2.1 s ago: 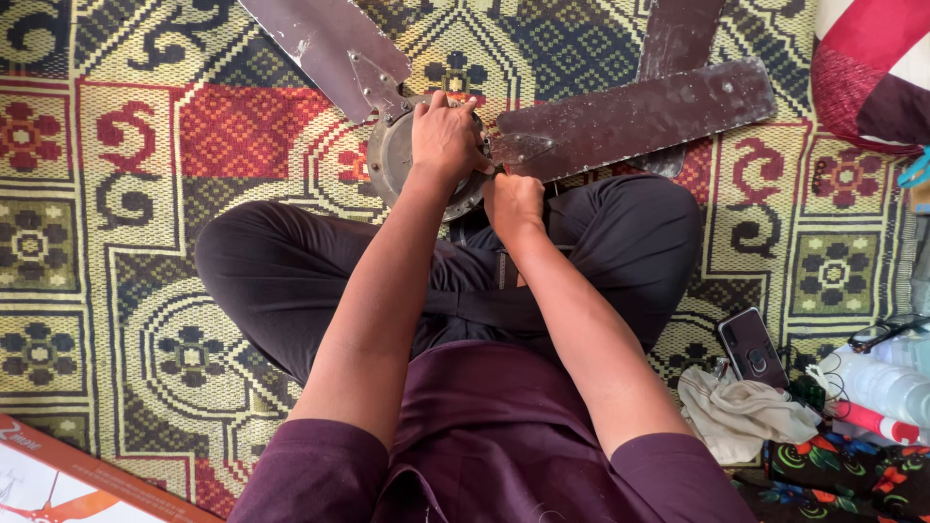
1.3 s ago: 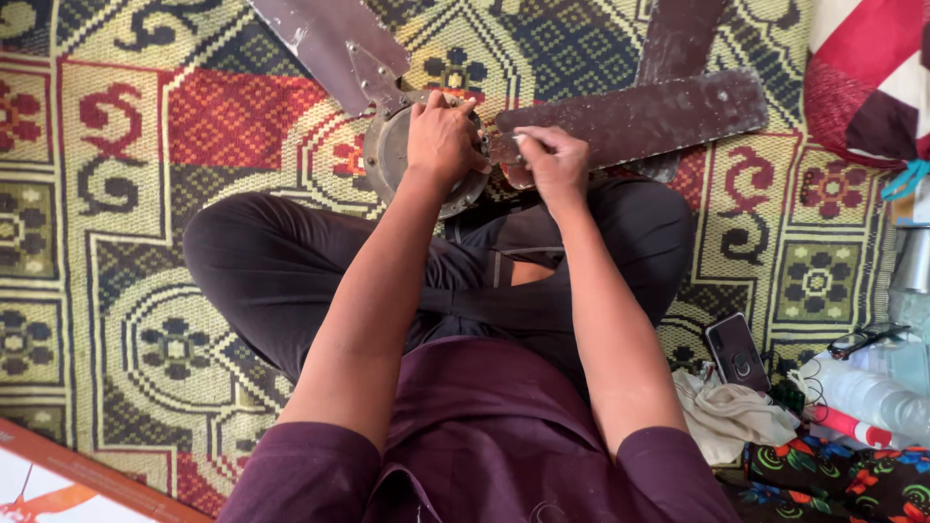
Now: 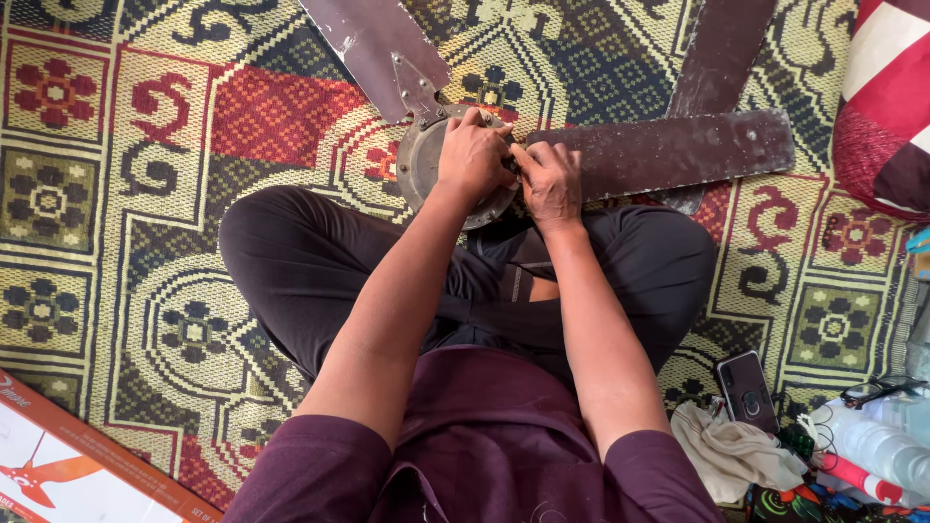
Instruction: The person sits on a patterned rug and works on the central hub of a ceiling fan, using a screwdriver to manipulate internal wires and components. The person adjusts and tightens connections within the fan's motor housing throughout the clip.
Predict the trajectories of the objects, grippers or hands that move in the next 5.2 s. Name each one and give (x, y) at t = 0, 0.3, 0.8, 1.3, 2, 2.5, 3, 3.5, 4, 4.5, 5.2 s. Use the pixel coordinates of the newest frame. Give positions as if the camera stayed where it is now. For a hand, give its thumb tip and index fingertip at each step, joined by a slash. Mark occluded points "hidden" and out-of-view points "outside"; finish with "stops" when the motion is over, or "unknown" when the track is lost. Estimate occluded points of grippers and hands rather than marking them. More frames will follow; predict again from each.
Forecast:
small dark metal hand tool: (514, 160) (515, 160) (518, 161) (510, 161) (508, 160) (519, 163) (509, 160) (512, 159) (523, 199) (524, 191) (535, 201)
right hand: (518, 163)/(510, 146) (516, 161)/(517, 149) (515, 161)/(517, 151) (512, 158)/(516, 146) (515, 156)/(523, 167) (520, 166)/(530, 149) (512, 150)/(525, 166) (512, 151)/(526, 169) (525, 220)/(531, 214) (526, 212)/(527, 216) (540, 204)/(546, 196)

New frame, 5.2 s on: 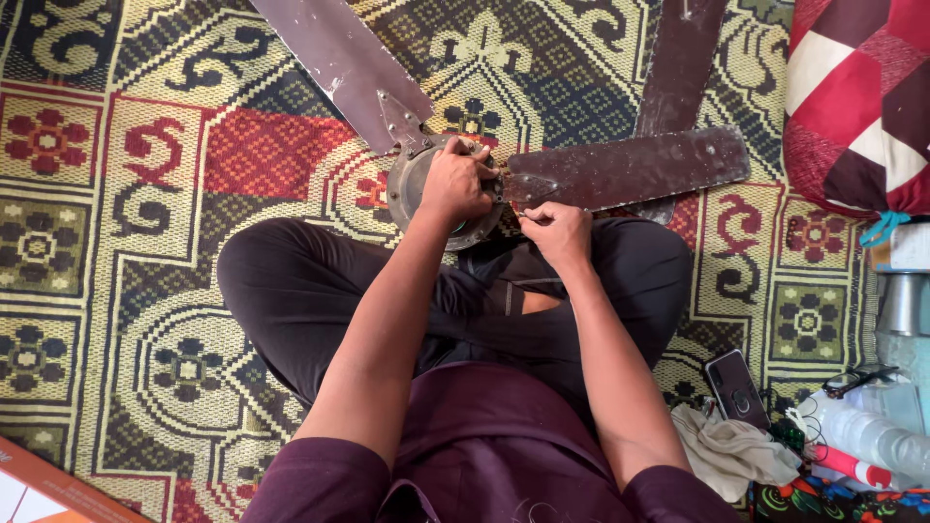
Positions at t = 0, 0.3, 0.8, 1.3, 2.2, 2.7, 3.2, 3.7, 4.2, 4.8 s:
small dark metal hand tool: (519, 214) (517, 200) (511, 199) (508, 197) (505, 194) (502, 186) (500, 176) (493, 181) (487, 186) hidden
left hand: (485, 196)/(495, 170) (490, 193)/(493, 164) (490, 189)/(491, 151) (489, 188)/(491, 150) (490, 183)/(494, 154) (489, 184)/(492, 157) (491, 174)/(486, 170) (490, 172)/(486, 160) (489, 161)/(485, 153) (462, 177)/(477, 153)
right hand: (523, 216)/(528, 209) (515, 200)/(519, 195) (511, 198)/(514, 190) (506, 199)/(505, 189) (508, 194)/(505, 190) (502, 199)/(510, 186) (495, 194)/(508, 191) (500, 192)/(506, 200) (481, 182)/(504, 202) (492, 195)/(505, 194)

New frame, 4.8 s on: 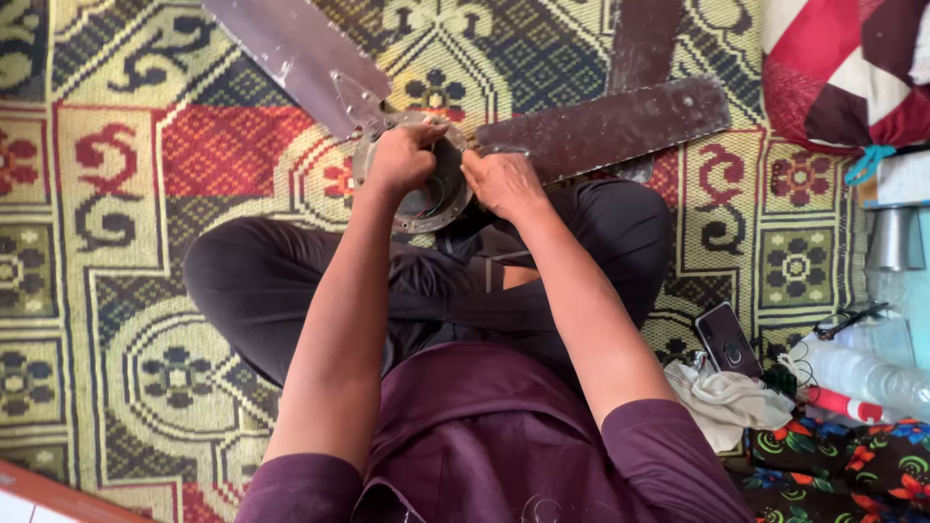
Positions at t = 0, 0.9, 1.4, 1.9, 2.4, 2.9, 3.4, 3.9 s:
left hand: (430, 152)/(444, 125) (437, 183)/(420, 143) (430, 167)/(419, 124) (422, 168)/(419, 132) stops
right hand: (463, 168)/(477, 167) (459, 151)/(483, 177) (474, 160)/(482, 175) (477, 171)/(474, 157) (470, 171)/(478, 161) (469, 164)/(476, 162) (469, 162)/(481, 169) (506, 133)/(517, 157)

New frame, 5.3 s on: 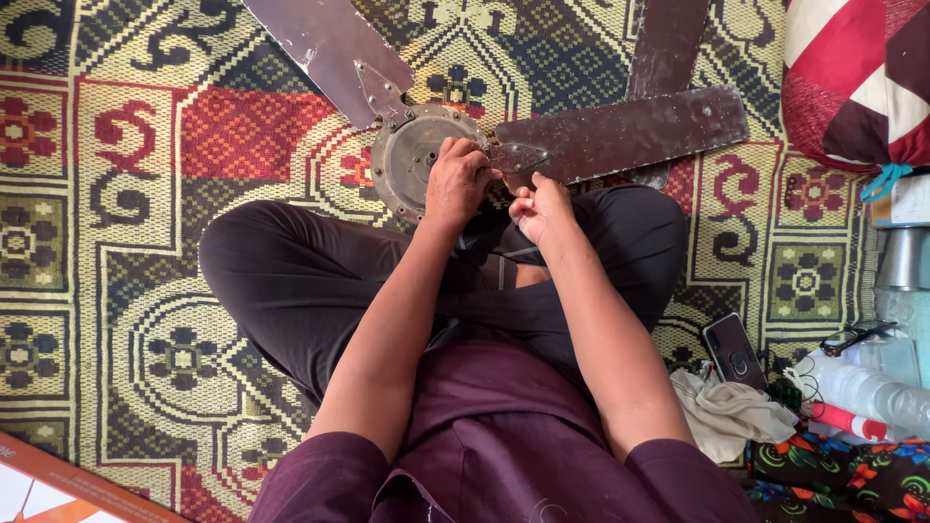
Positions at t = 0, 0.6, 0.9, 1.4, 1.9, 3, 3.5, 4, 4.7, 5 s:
left hand: (495, 172)/(486, 169) (492, 173)/(489, 172) (492, 174)/(491, 171) (490, 172)/(490, 173) (485, 175)/(499, 162) (504, 168)/(488, 168) (496, 177)/(503, 168) (496, 173)/(506, 156) (508, 173)/(498, 138) (494, 170)/(491, 134)

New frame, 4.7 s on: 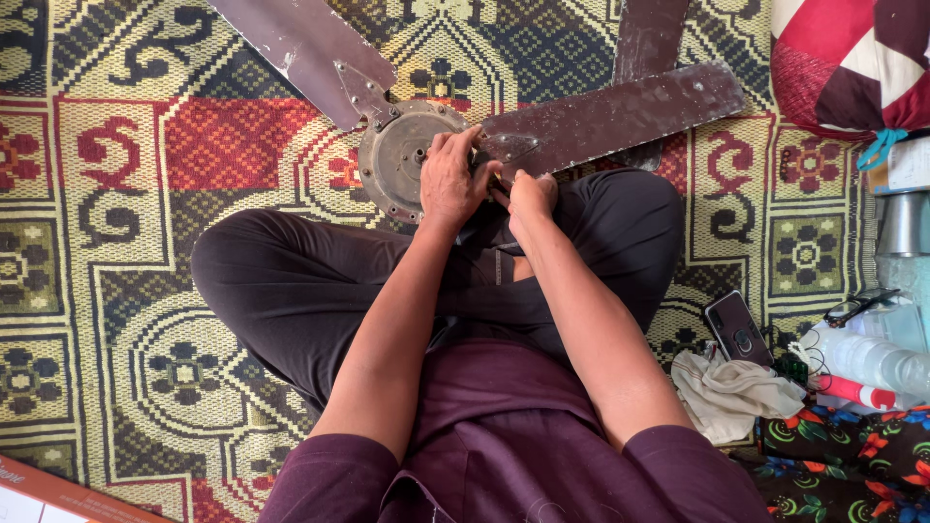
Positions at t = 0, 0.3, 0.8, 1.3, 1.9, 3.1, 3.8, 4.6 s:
left hand: (493, 164)/(480, 128) (479, 161)/(473, 124) (487, 164)/(474, 121) (485, 169)/(470, 118) (474, 172)/(484, 126) (477, 140)/(468, 143) (481, 141)/(463, 136) (485, 138)/(463, 125)
right hand: (519, 170)/(522, 170) (517, 169)/(520, 166) (519, 170)/(523, 168) (518, 168)/(522, 165) (516, 174)/(521, 171) (519, 173)/(528, 161) (521, 173)/(535, 159) (522, 172)/(539, 158)

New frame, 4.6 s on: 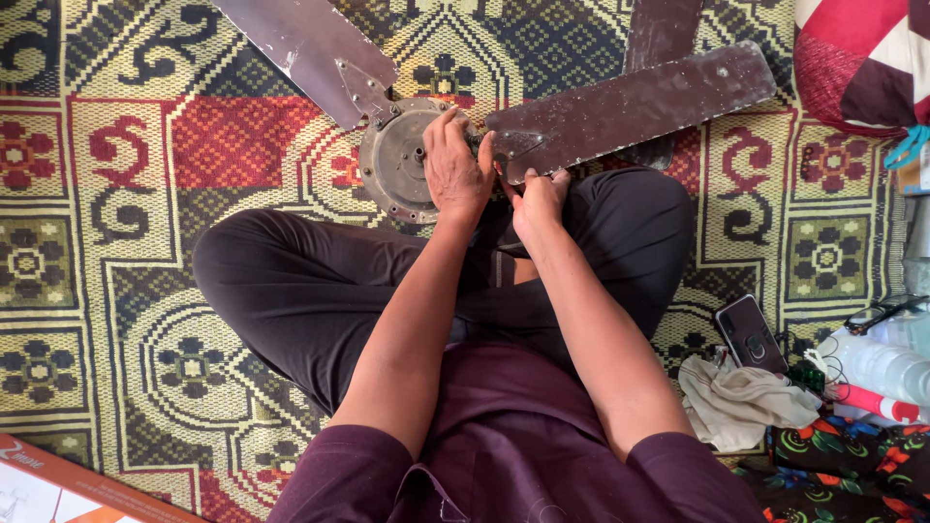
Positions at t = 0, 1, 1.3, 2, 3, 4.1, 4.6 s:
left hand: (487, 137)/(465, 125) (479, 147)/(475, 130) (481, 138)/(469, 137) (477, 135)/(472, 143) (483, 165)/(472, 162) (477, 161)/(474, 161) (475, 162)/(475, 158)

